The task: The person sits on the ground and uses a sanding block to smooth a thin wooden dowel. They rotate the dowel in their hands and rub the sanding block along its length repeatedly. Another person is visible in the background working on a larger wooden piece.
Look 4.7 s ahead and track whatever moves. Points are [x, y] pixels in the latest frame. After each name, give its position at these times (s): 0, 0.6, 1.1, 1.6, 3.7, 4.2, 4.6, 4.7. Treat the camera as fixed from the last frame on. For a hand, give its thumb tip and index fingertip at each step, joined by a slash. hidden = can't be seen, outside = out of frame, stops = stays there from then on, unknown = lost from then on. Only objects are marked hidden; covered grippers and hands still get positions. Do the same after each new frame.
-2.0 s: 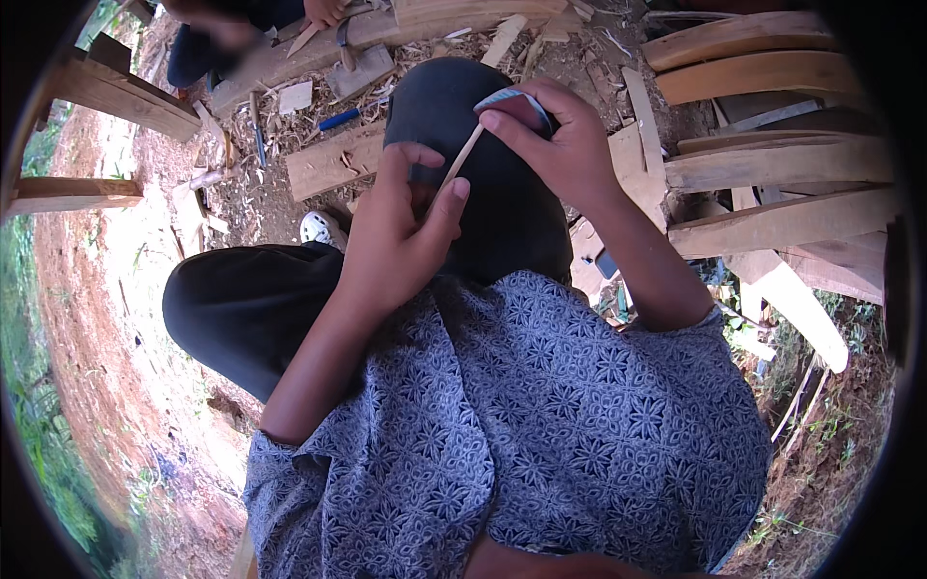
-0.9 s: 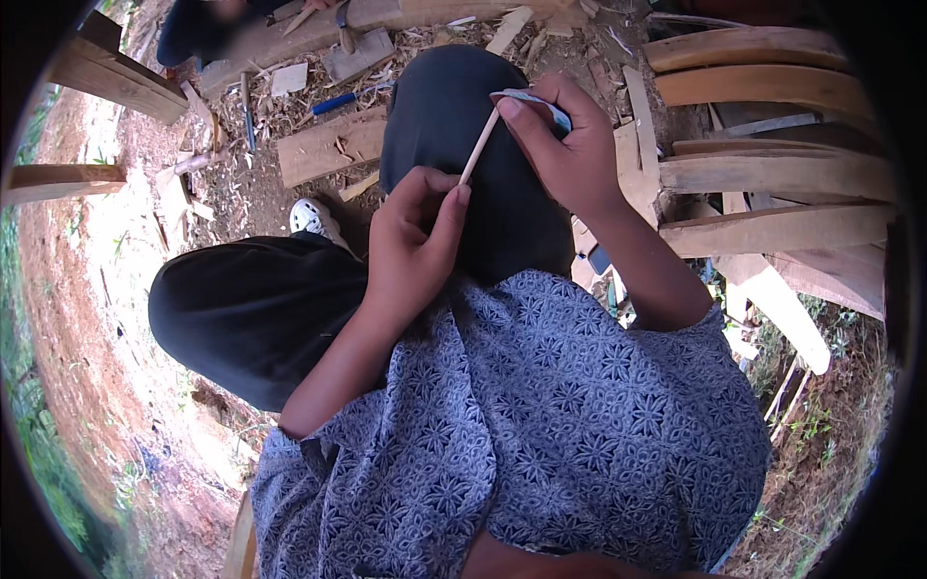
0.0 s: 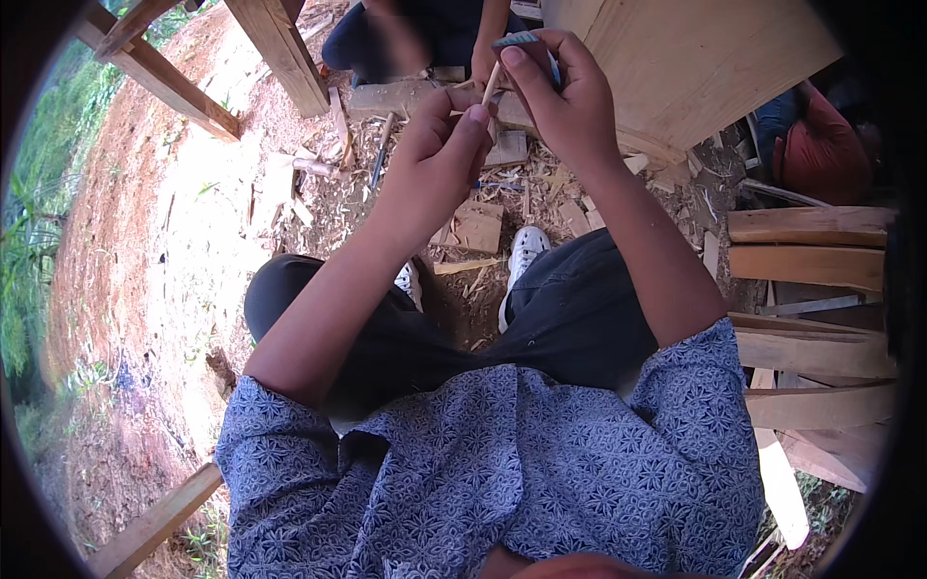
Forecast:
thin wooden dowel: [488, 91] [479, 126] [481, 102] [471, 103] [502, 131] [510, 130] [508, 141] [515, 146]
folded maroon sandpaper block: [527, 54] [512, 108] [517, 123] [505, 135] [547, 80] [556, 80] [564, 78] [573, 75]
left hand: [481, 113]/[496, 117] [471, 136]/[485, 123] [467, 137]/[482, 131] [462, 136]/[476, 128] unknown
right hand: [509, 61]/[518, 52] [509, 110]/[512, 84] [495, 112]/[496, 101] [487, 113]/[491, 102] [509, 90]/[530, 78] [520, 87]/[539, 78] [534, 78]/[546, 72] [540, 74]/[548, 68]

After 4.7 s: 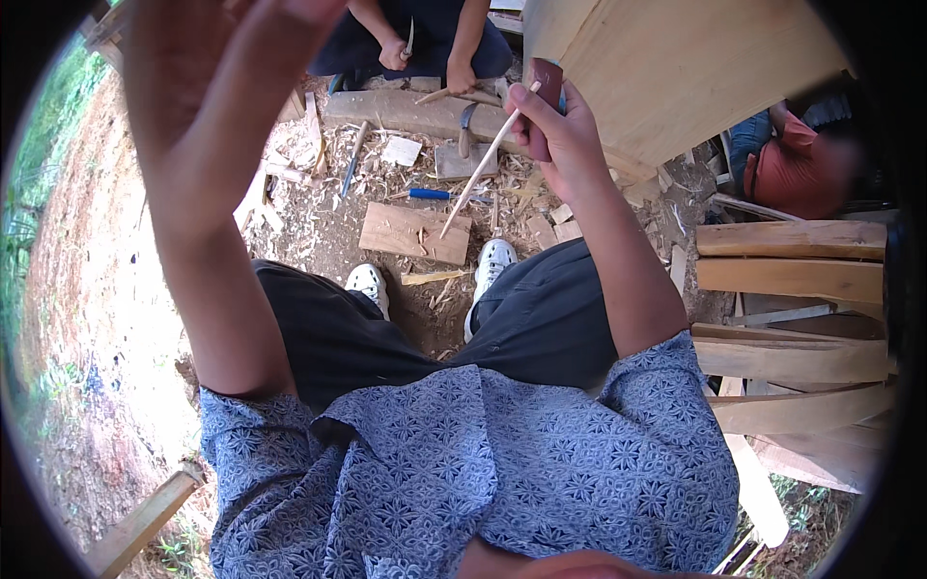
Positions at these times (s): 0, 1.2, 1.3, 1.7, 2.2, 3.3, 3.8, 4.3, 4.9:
thin wooden dowel: [485, 159] [361, 14] [361, 23] [355, 25] [491, 113] [494, 78] [496, 78] [493, 83] [498, 86]
folded maroon sandpaper block: [546, 90] [528, 40] [526, 73] [482, 105] [571, 81] [552, 56] [561, 66] [548, 78] [545, 80]
right hand: [513, 88]/[522, 82] [512, 25]/[512, 23] [511, 48]/[509, 48] [450, 97]/[447, 96] [545, 62]/[544, 48] [547, 64]/[555, 50] [575, 58]/[563, 47] [515, 71]/[527, 73] [521, 63]/[527, 69]

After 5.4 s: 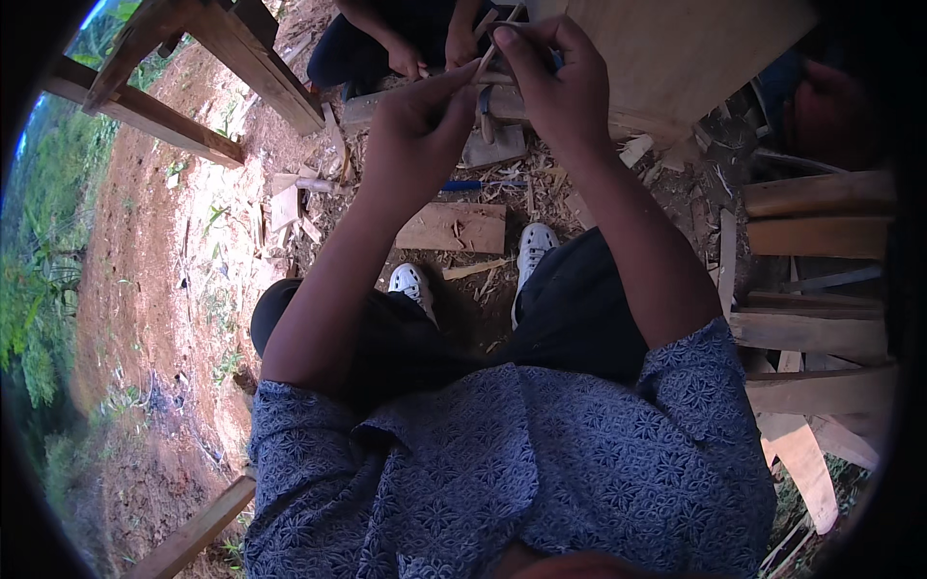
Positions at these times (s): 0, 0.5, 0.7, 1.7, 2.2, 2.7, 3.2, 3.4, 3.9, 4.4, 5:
thin wooden dowel: [481, 69] [476, 65] [475, 67] [471, 75] [488, 45] [488, 46] [483, 54] [479, 71] [444, 94] [424, 103] [438, 109]
folded maroon sandpaper block: [530, 43] [524, 31] [523, 37] [500, 57] [501, 71] [501, 72] [501, 83] [522, 51] [501, 42] [490, 46] [497, 76]
left hand: [470, 97]/[475, 73] [466, 91]/[471, 70] [465, 93]/[472, 72] [463, 94]/[475, 76] [465, 92]/[476, 74] [466, 91]/[478, 73] [467, 91]/[477, 76] [468, 92]/[477, 77] [432, 124]/[448, 105] [415, 126]/[430, 101] [431, 129]/[438, 102]
right hand: [501, 39]/[511, 47] [496, 26]/[503, 35] [490, 40]/[499, 41] [479, 53]/[489, 53] [482, 50]/[491, 50] [482, 46]/[492, 52] [480, 60]/[492, 67] [493, 37]/[504, 44] [463, 53]/[473, 54] [443, 47]/[460, 56] [448, 76]/[465, 78]

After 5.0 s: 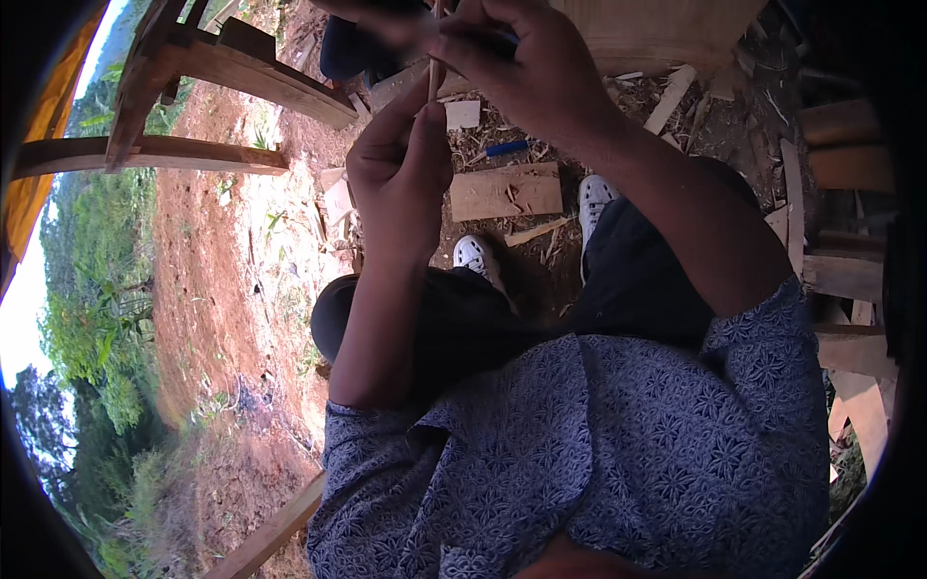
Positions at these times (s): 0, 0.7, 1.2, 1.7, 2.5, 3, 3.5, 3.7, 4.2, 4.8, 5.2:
thin wooden dowel: [433, 87] [427, 91] [426, 83] [426, 90] [427, 101] [435, 107] [434, 106] [445, 99] [434, 128] [442, 96] [442, 102]
folded maroon sandpaper block: [481, 36] hidden hidden [469, 16] [459, 65] [467, 68] [468, 79] [510, 11] [481, 44] [478, 26] [472, 75]
left hand: [430, 111]/[433, 79] [432, 114]/[430, 80] [432, 113]/[427, 80] [435, 112]/[431, 83] [436, 114]/[430, 87] [429, 132]/[430, 97] [431, 120]/[430, 96] [438, 120]/[441, 97] [379, 115]/[439, 91] [434, 116]/[445, 94] [436, 119]/[442, 97]
right hand: [426, 52]/[446, 48] outside outside [439, 40]/[458, 36] [429, 83]/[444, 76] [432, 74]/[443, 65] [432, 86]/[447, 74] [460, 29]/[471, 21] [444, 57]/[456, 51] [445, 47]/[458, 44] [439, 66]/[454, 59]

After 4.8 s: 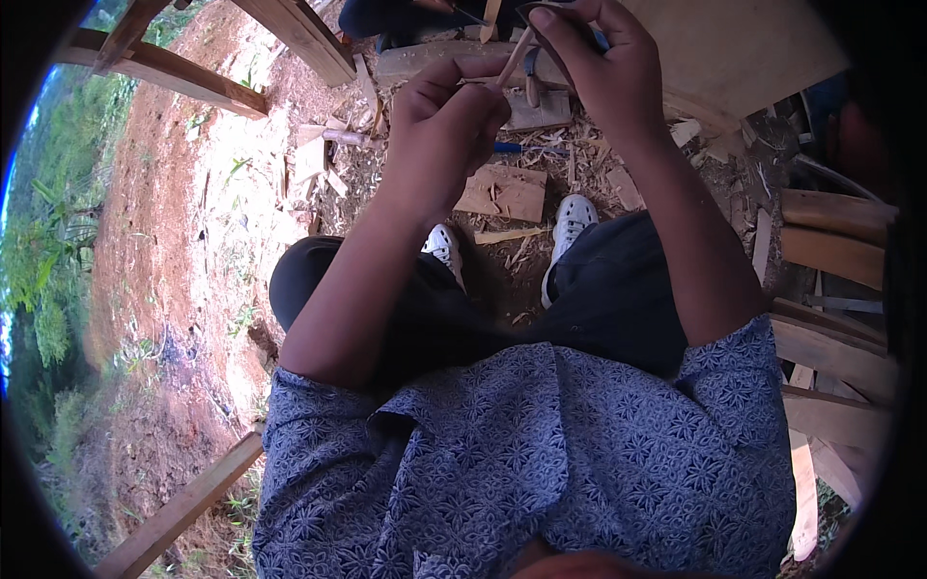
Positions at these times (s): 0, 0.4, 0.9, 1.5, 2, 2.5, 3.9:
folded maroon sandpaper block: [568, 25] [542, 66] [542, 53] [564, 19] [559, 7] outside [565, 10]
right hand: [529, 30]/[538, 33] [517, 45]/[528, 44] [516, 47]/[525, 53] [536, 12]/[555, 27] [525, 2]/[547, 16] stops

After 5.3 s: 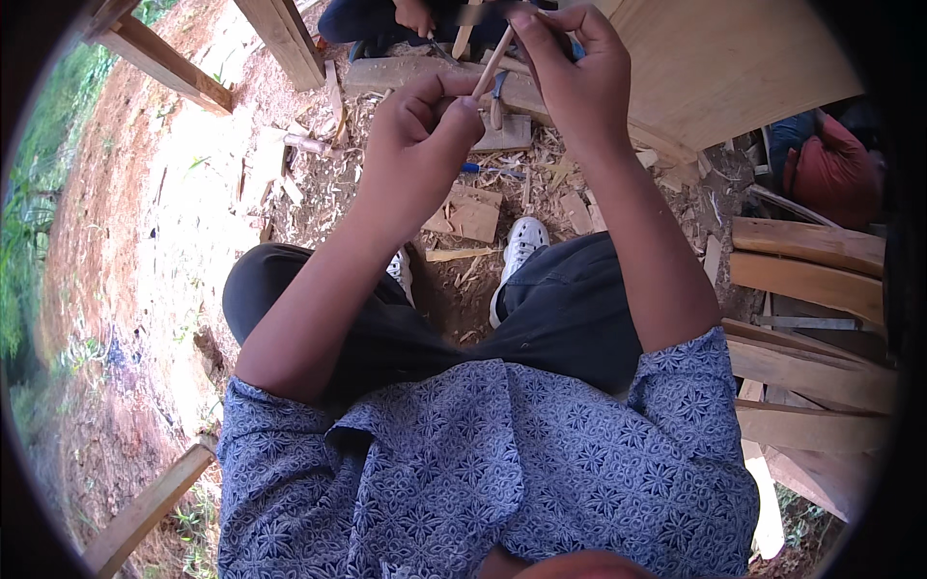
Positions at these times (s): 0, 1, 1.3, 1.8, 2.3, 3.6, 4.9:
thin wooden dowel: [482, 83] [484, 52] [473, 81] [491, 63] [487, 101] [487, 77] [488, 43]
folded maroon sandpaper block: [549, 32] [504, 79] [517, 65] [506, 94] [546, 56] [552, 32] [507, 72]
left hand: [473, 103]/[489, 95] [462, 100]/[473, 88] [467, 103]/[479, 91] [471, 99]/[478, 88] [450, 94]/[506, 100] [469, 101]/[491, 90] [464, 98]/[484, 79]
right hand: [507, 31]/[516, 42] [476, 70]/[493, 74] [491, 55]/[509, 63] [476, 84]/[492, 86] [524, 48]/[527, 55] [508, 35]/[525, 48] [478, 64]/[497, 74]

